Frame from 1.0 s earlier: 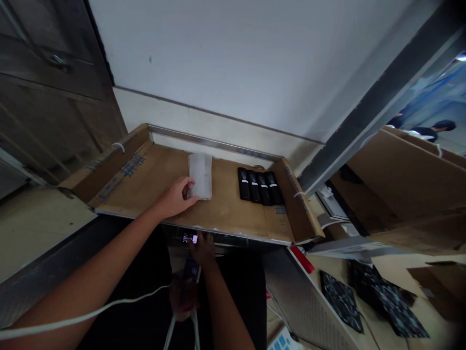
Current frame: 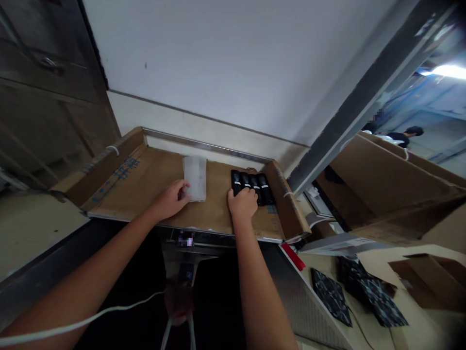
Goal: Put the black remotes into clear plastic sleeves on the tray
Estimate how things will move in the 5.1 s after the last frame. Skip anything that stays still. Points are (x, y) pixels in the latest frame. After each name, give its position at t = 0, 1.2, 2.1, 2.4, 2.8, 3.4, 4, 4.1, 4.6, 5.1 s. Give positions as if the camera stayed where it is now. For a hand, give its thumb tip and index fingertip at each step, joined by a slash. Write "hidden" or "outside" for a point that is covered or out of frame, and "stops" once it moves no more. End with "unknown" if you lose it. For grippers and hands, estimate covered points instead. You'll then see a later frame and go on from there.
black remote with white label: (237, 184) (224, 182) (212, 191) (210, 191) (211, 189) (193, 177) (184, 172) (175, 176) (175, 180) (175, 185)
clear plastic sleeve: (194, 179) (195, 178) (163, 164) (174, 165) (173, 165) (181, 165) (180, 170) (177, 175) (180, 182) (176, 184)
left hand: (189, 196)/(190, 188) (186, 192)/(187, 187) (185, 176)/(185, 173) (189, 180)/(189, 176) (190, 182)/(191, 176) (195, 185)/(197, 180) (195, 186)/(193, 184) (200, 192)/(199, 191) (184, 182)/(189, 192) (174, 175)/(176, 176)
right hand: (234, 191)/(243, 192) (222, 190)/(228, 192) (223, 190)/(220, 196) (221, 191)/(217, 196) (224, 187)/(220, 193) (205, 179)/(200, 181) (199, 184)/(202, 182) (199, 187)/(203, 184) (200, 186)/(200, 184) (187, 184)/(180, 179)

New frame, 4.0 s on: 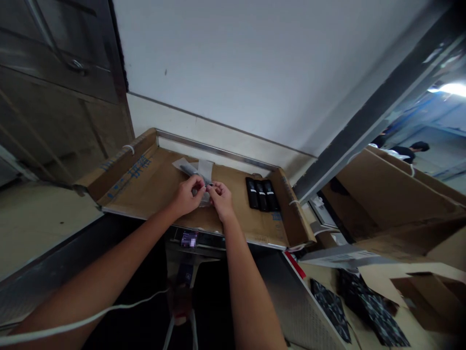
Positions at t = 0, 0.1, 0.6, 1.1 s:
black remote with white label: (195, 175) (187, 178) (186, 182) (188, 187)
clear plastic sleeve: (191, 172) (188, 177) (191, 184) (188, 186)
left hand: (205, 189)/(203, 187) (209, 195)/(208, 193) (194, 184)/(198, 194) (185, 177)/(188, 178)
right hand: (208, 187)/(210, 185) (207, 190)/(211, 187) (210, 189)/(209, 187) (199, 187)/(193, 182)

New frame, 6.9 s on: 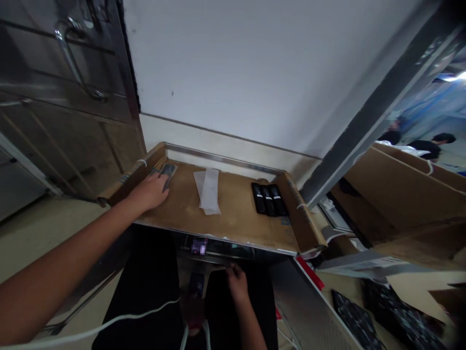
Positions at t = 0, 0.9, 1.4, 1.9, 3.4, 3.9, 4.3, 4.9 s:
black remote with white label: (258, 198) (258, 198) (258, 198) (258, 197) (233, 205) (239, 203) (237, 200) (235, 205)
clear plastic sleeve: (210, 191) (210, 191) (210, 191) (211, 191) (217, 179) (216, 180) (195, 181) (190, 184)
left hand: (166, 192)/(167, 185) (141, 208)/(144, 203) (165, 194)/(166, 190) (211, 208)/(211, 200) (216, 195)/(220, 192) (219, 189)/(220, 191) (215, 191)/(219, 187) (214, 193)/(217, 191)
right hand: (227, 266)/(224, 268) (224, 269)/(220, 271) (230, 264)/(227, 270) (253, 204)/(263, 208) (249, 206)/(245, 207) (253, 206)/(249, 204) (251, 205)/(245, 205) (250, 206)/(245, 211)

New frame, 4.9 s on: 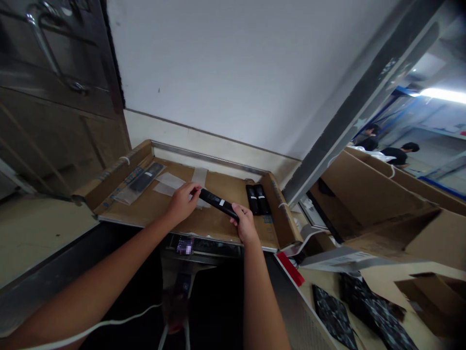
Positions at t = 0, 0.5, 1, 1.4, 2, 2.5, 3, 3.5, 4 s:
black remote with white label: (220, 203) (217, 202) (224, 192) (232, 210) (226, 206) (225, 205) (201, 184) (154, 178) (157, 175)
clear plastic sleeve: (175, 183) (181, 184) (217, 181) (223, 197) (223, 201) (226, 207) (201, 195) (149, 186) (151, 185)
clear plastic sleeve: (175, 193) (175, 193) (175, 193) (175, 193) (175, 193) (175, 193) (175, 193) (179, 192) (220, 181)
left hand: (199, 191)/(202, 189) (204, 197)/(209, 197) (228, 205)/(232, 206) (231, 216)/(233, 216) (229, 219)/(227, 219) (223, 210)/(224, 217) (203, 181)/(206, 182) (165, 178)/(158, 170) (162, 181)/(161, 167)
right hand: (234, 204)/(229, 210) (229, 202)/(224, 208) (238, 207)/(229, 203) (232, 220)/(230, 218) (229, 218)/(234, 215) (234, 216)/(237, 212) (228, 246)/(234, 236) (201, 197)/(205, 192) (232, 194)/(234, 196)

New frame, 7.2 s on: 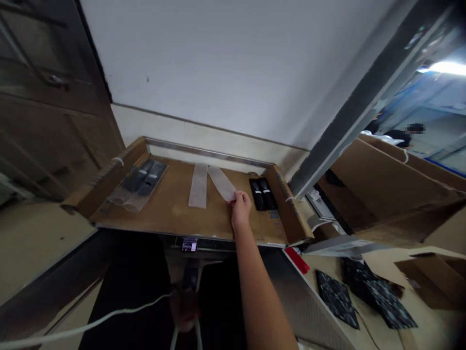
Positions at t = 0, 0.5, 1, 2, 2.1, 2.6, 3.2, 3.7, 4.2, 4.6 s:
black remote with white label: (257, 193) (257, 193) (257, 193) (257, 193) (257, 193) (255, 193) (244, 193) (245, 211) (236, 224) (237, 221)
right hand: (237, 193)/(236, 196) (236, 194)/(235, 196) (233, 197)/(232, 192) (221, 198)/(220, 191) (222, 200)/(222, 191) (250, 196)/(257, 192) (241, 196)/(252, 196) (246, 210)/(246, 210) (240, 223)/(237, 223) (241, 220)/(238, 220)

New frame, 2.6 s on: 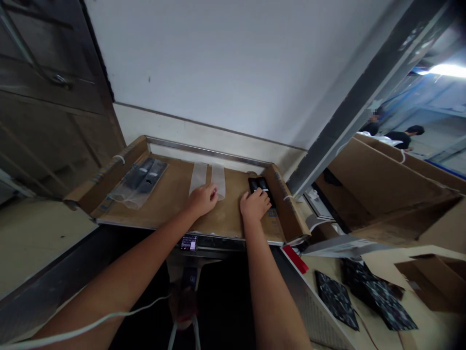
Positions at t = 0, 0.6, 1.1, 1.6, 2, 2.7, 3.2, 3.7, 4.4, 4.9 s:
black remote with white label: (254, 191) (244, 191) (244, 207) (235, 220) (236, 217) (237, 213) (229, 208) stops
right hand: (249, 194)/(257, 191) (241, 194)/(252, 194) (246, 207)/(246, 207) (239, 220)/(237, 220) (240, 216)/(238, 217) (239, 212)/(237, 210) (225, 211)/(231, 193) (224, 215)/(229, 196) (227, 210)/(231, 197) (227, 212)/(230, 197)

